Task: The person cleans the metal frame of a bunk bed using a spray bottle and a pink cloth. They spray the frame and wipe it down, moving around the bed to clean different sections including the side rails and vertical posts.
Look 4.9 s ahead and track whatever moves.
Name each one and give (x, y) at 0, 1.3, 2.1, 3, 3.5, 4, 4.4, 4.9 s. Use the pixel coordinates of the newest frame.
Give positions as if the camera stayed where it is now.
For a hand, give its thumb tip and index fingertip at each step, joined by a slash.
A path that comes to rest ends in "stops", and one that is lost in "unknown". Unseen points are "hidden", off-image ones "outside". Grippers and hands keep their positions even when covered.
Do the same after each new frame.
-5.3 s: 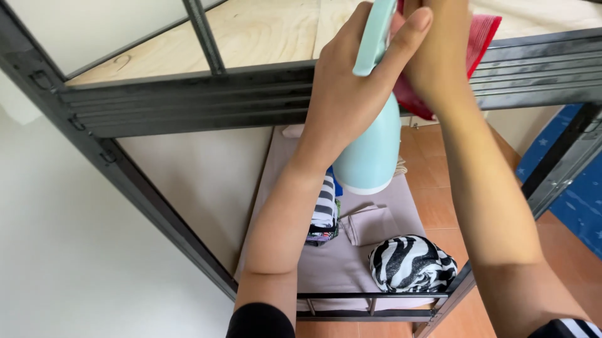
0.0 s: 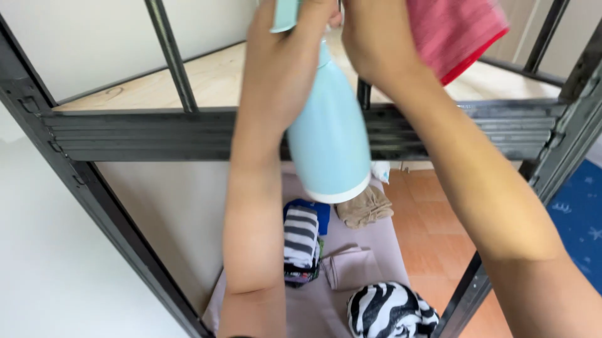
light blue spray bottle: (325, 113) (490, 305) (499, 321) outside outside outside outside outside
pink striped cloth: hidden hidden (537, 263) (586, 271) (489, 286) (497, 285) (537, 266) (541, 285)
left hand: outside/(331, 1) (540, 279)/(506, 248) (532, 296)/(513, 275) outside/(556, 304) outside/(526, 327) outside/(548, 330) outside/(550, 328) outside/(556, 331)

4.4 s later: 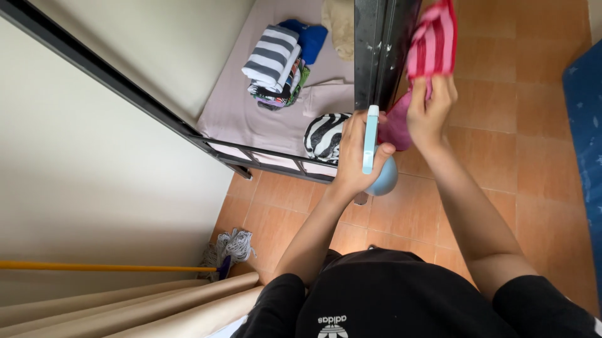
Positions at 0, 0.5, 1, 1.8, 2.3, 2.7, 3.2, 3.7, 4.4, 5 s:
light blue spray bottle: (375, 158) (377, 159) (369, 160) (368, 164) (365, 164) (357, 170) (343, 166) (344, 173) (345, 177) (347, 177)
pink striped cloth: (428, 61) (409, 79) (406, 69) (402, 55) (398, 59) (381, 90) (370, 111) (395, 93) (387, 91) (379, 89)
left hand: (397, 146)/(380, 116) (400, 147)/(383, 118) (392, 149)/(374, 119) (390, 151)/(373, 122) (388, 152)/(371, 124) (374, 154)/(362, 129) (352, 153)/(342, 127) (353, 161)/(345, 138) (354, 164)/(346, 141) (355, 168)/(348, 144)
right hand: (420, 71)/(418, 58) (401, 88)/(399, 80) (389, 81)/(389, 74) (388, 66)/(387, 57) (374, 77)/(378, 60) unknown

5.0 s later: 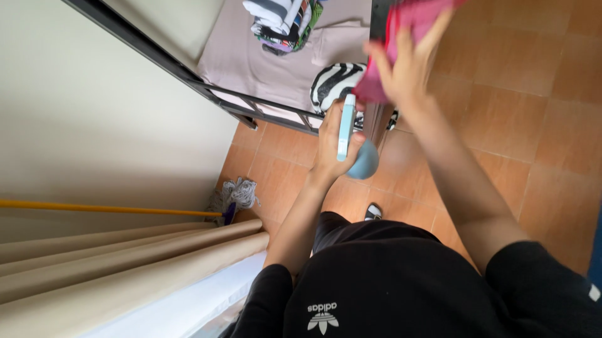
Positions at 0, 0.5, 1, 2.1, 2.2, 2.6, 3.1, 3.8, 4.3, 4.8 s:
light blue spray bottle: (354, 146) (358, 145) (369, 150) (452, 126) (474, 91) (542, 73) outside outside hidden hidden
pink striped cloth: (400, 39) (400, 84) hidden (415, 62) (438, 30) outside outside outside outside outside
left hand: (364, 136)/(358, 106) (373, 134)/(365, 103) (390, 146)/(378, 101) (490, 103)/(465, 54) (510, 83)/(477, 40) (587, 26)/(522, 10) outside unknown
right hand: (374, 53)/(399, 24) (372, 89)/(418, 62) unknown

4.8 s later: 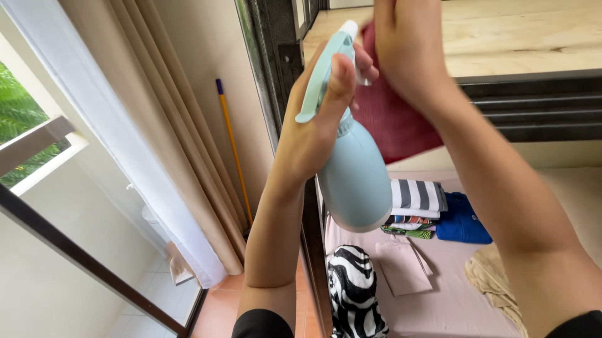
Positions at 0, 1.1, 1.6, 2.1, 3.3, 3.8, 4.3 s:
light blue spray bottle: (350, 150) (428, 205) (489, 208) (596, 180) outside outside outside
pink striped cloth: (390, 113) (478, 172) (535, 171) (576, 171) hidden outside hidden
left hand: (340, 61)/(367, 62) (447, 151)/(439, 145) (501, 159)/(487, 148) outside/(581, 141) outside outside outside
right hand: outside/(385, 8) (468, 101)/(482, 78) unknown

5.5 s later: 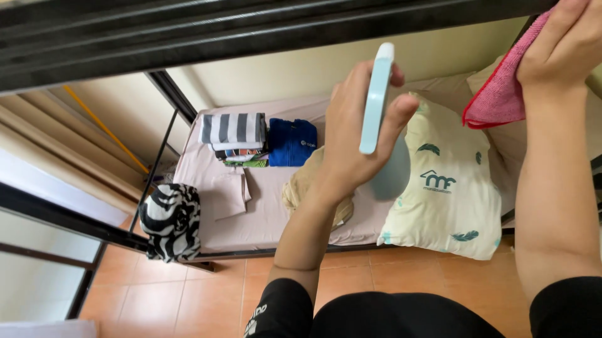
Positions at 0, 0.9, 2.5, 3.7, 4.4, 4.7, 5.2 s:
light blue spray bottle: (386, 141) (393, 186) outside outside outside outside outside
pink striped cloth: (503, 84) (421, 74) hidden outside (560, 236) (583, 234) (584, 250)
left hand: (413, 100)/(390, 83) (394, 148)/(358, 116) outside outside outside outside outside
right hand: (568, 10)/outside (313, 48)/(314, 47) unknown

